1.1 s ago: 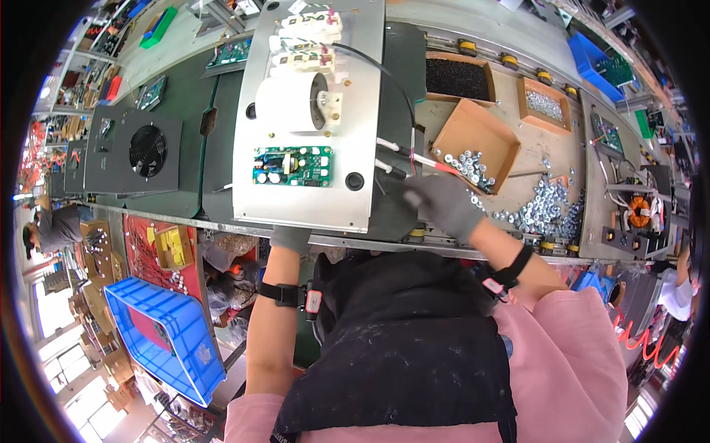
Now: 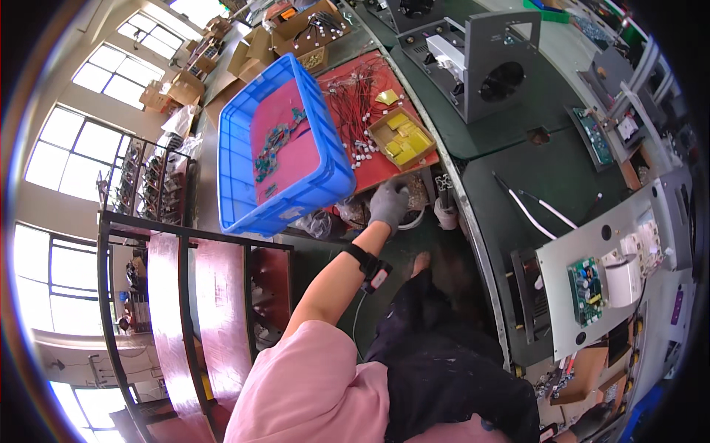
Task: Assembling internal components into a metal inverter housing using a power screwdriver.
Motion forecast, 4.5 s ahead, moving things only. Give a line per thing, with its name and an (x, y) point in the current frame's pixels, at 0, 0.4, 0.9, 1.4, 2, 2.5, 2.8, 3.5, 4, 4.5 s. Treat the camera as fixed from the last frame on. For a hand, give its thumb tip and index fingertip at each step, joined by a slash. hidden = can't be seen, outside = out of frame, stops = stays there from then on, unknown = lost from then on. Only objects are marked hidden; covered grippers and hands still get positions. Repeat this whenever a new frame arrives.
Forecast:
red and black wire lead with white connector: hidden hidden hidden (423, 117) (550, 167) (579, 221) (577, 292) (524, 290) (442, 325) (513, 307)
left hand: (405, 188)/(403, 184) (369, 142)/(368, 138) (375, 146)/(371, 146) (471, 167)/(490, 131) (478, 246)/(483, 246) (537, 274)/(545, 271) (507, 332)/(502, 337) (492, 356)/(491, 346) (458, 305)/(465, 277) (533, 293)/(529, 278)
right hand: (603, 408)/(612, 406) (630, 390)/(639, 380) unknown

